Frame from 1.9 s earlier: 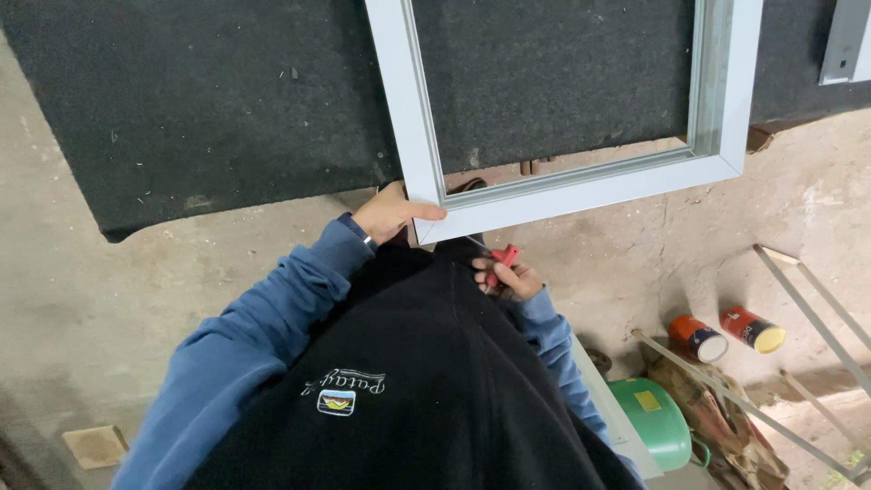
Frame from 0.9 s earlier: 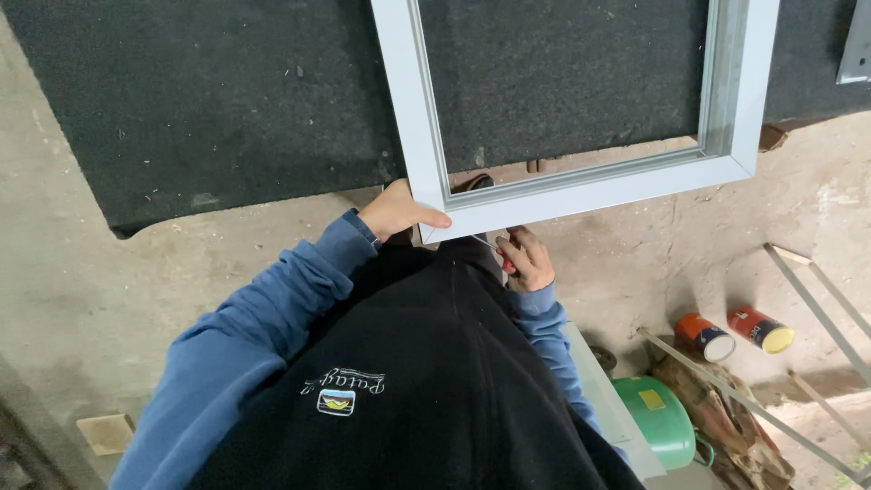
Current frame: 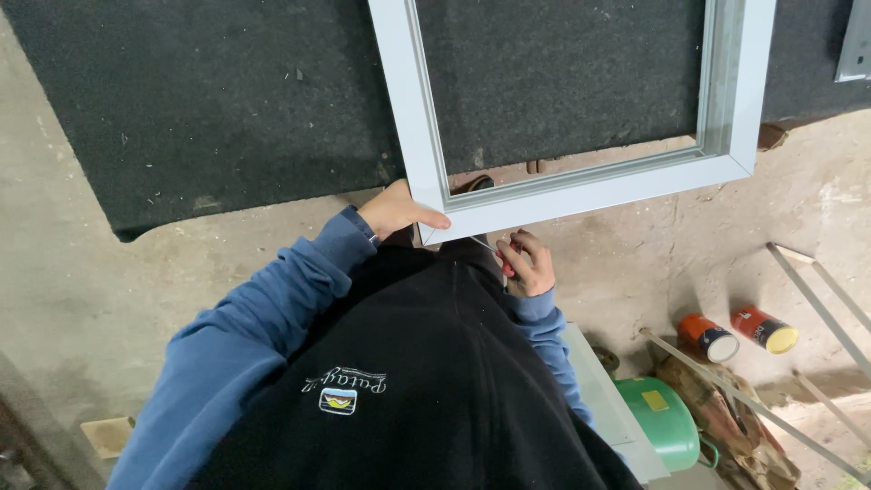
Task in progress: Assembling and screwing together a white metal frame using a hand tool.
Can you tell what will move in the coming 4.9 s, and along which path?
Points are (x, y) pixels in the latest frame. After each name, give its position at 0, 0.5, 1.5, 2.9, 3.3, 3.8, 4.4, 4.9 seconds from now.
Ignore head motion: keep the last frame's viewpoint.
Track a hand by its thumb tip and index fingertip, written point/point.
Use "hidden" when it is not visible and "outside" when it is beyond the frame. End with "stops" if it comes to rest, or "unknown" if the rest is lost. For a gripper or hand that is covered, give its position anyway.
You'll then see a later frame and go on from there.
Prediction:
red T-handle hex key: (505, 261) (505, 255) (505, 261) (504, 254) (512, 248) (508, 238) (503, 227) (509, 217)
left hand: (444, 224)/(450, 194) (445, 223)/(449, 190) (446, 220)/(454, 193) (442, 214)/(448, 189) (439, 224)/(430, 207) (437, 223)/(438, 205) (438, 216)/(434, 200) (432, 206)/(429, 200)
right hand: (501, 254)/(500, 242) (499, 256)/(511, 240) (516, 252)/(520, 236) (530, 240)/(504, 251) (528, 228)/(520, 218) (495, 257)/(520, 214) (510, 223)/(505, 221) (519, 216)/(509, 205)

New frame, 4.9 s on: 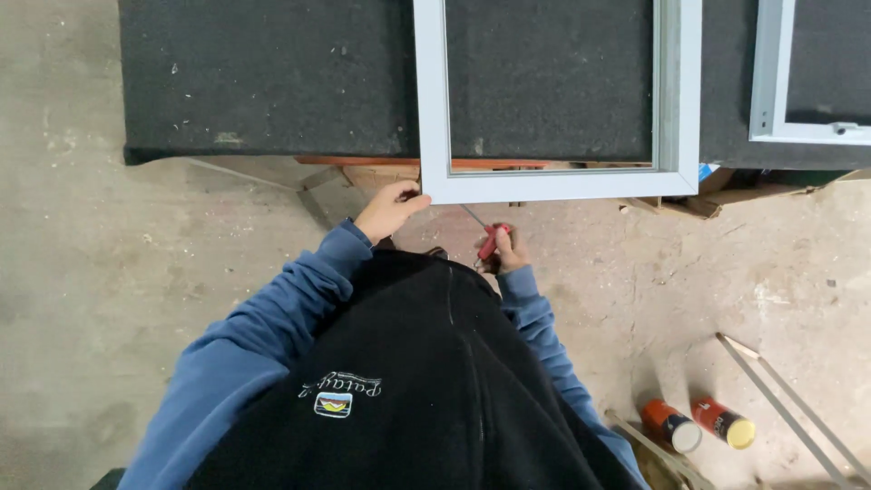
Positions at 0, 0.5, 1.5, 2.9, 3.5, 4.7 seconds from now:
red T-handle hex key: (490, 237) (479, 257) (506, 264) (505, 256) (486, 249) (491, 282)
left hand: (429, 202)/(426, 201) (438, 203)/(430, 198) (445, 212)/(445, 195) (450, 212)/(451, 198) (453, 191)/(453, 193) (443, 195)/(450, 189)
right hand: (499, 233)/(491, 229) (467, 243)/(477, 214) (490, 249)/(479, 248) (501, 246)/(504, 245) (474, 239)/(472, 228) (492, 302)/(492, 272)

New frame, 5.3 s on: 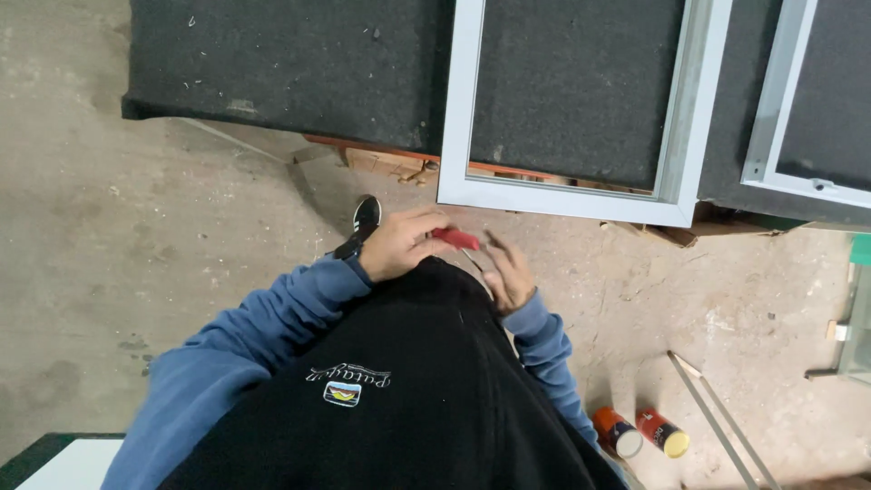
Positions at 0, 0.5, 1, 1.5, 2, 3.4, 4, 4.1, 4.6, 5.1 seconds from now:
red T-handle hex key: (459, 242) (494, 212) (484, 204) (479, 208) (507, 206) (476, 214) (511, 215) (510, 222) (513, 205) (487, 202)
left hand: (448, 250)/(458, 230) (443, 215)/(447, 194) (442, 202)/(448, 201) (442, 179)/(449, 202) (457, 180)/(449, 170) (478, 173)/(451, 174) (482, 168)/(451, 158) (481, 168)/(449, 160) (473, 171)/(451, 159) (444, 199)/(449, 192)
right hand: (483, 269)/(480, 248) (502, 252)/(496, 249) (501, 241)/(503, 232) (505, 247)/(504, 234) (506, 245)/(501, 239) (501, 251)/(501, 246) (521, 253)/(521, 242) (509, 250)/(507, 243) (515, 247)/(512, 244) (500, 241)/(498, 238)

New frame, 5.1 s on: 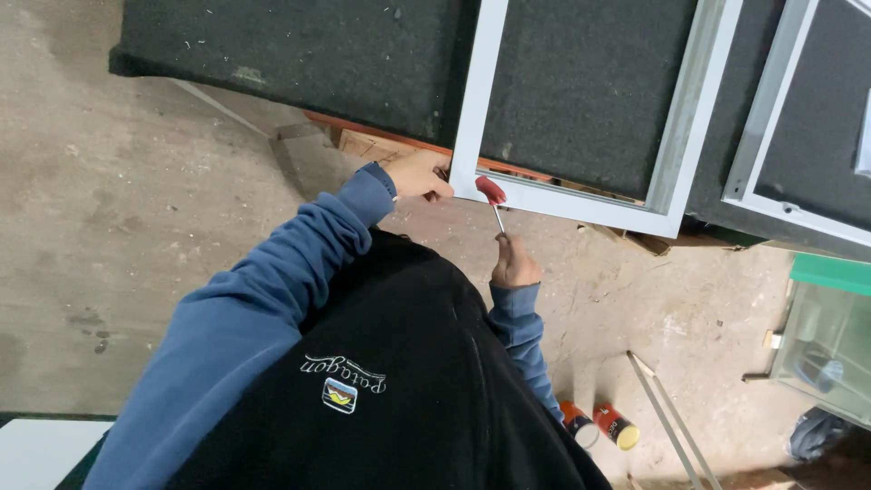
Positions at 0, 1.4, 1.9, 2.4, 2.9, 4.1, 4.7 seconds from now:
red T-handle hex key: (493, 197) (514, 225) (532, 250) (536, 266) (513, 318) (517, 302) (476, 301)
left hand: (450, 190)/(455, 183) (451, 185)/(452, 185) (427, 193)/(423, 189) (576, 262)/(599, 244) (579, 258)/(593, 250) (534, 251)/(527, 253) (535, 249)/(525, 252)
right hand: (502, 239)/(500, 236) (510, 260)/(504, 258) (522, 280)/(515, 277) (530, 278)/(534, 270) (521, 298)/(522, 290) (520, 291)/(523, 283) (487, 314)/(476, 305)

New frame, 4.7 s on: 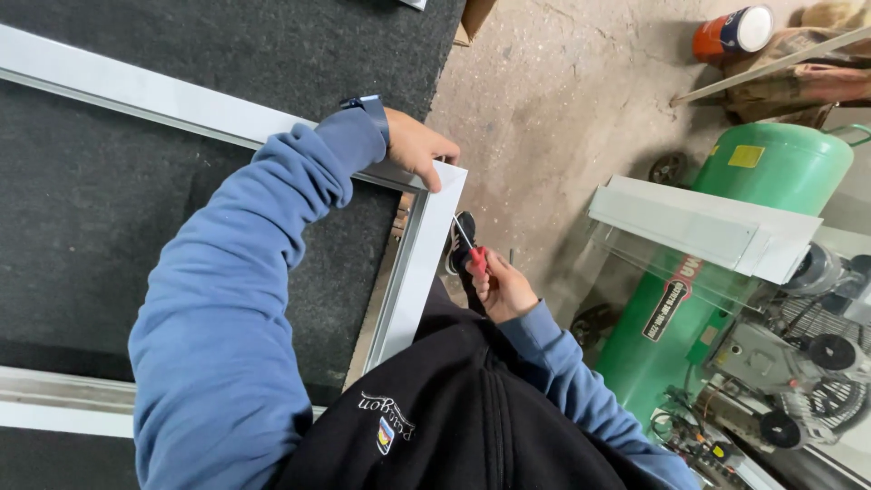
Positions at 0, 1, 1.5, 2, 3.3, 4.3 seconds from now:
left hand: (434, 195)/(448, 172) (430, 202)/(448, 157) (441, 199)/(446, 170) (439, 204)/(447, 187) (459, 182)/(457, 181) (412, 240)/(397, 209)
right hand: (495, 252)/(483, 249) (505, 248)/(485, 249) (502, 257)/(470, 261) (501, 251)/(479, 261) (493, 252)/(468, 251) (515, 243)/(482, 256)

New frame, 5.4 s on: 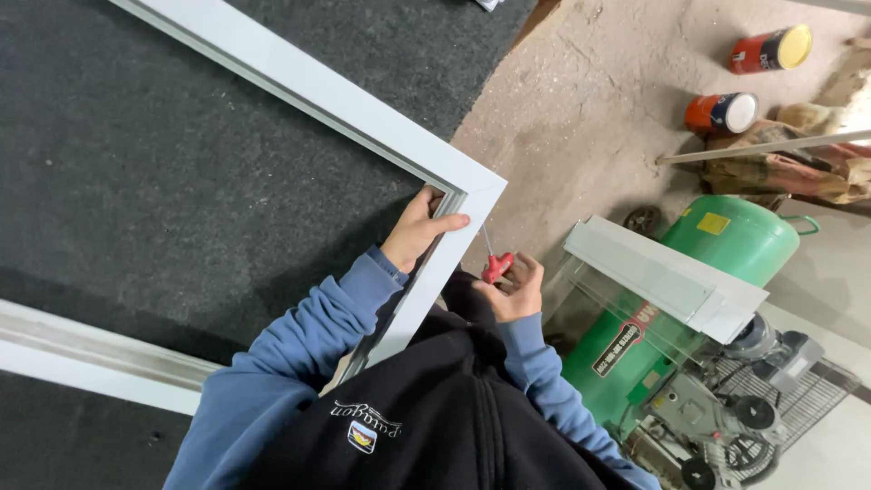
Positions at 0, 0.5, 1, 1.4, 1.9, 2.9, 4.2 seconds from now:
red T-handle hex key: (495, 264) (485, 262) (492, 261) (483, 258) (476, 263) (491, 258) (470, 269)
left hand: (464, 220)/(459, 187) (465, 217)/(454, 193) (461, 218)/(444, 193) (447, 249)/(435, 213) (446, 253)/(426, 209) (442, 255)/(420, 212) (455, 215)/(444, 186)
right hand: (476, 284)/(516, 255) (477, 262)/(490, 236) (483, 257)/(492, 244) (478, 264)/(478, 242) (471, 258)/(476, 257) (515, 243)/(487, 226) (455, 272)/(467, 270)

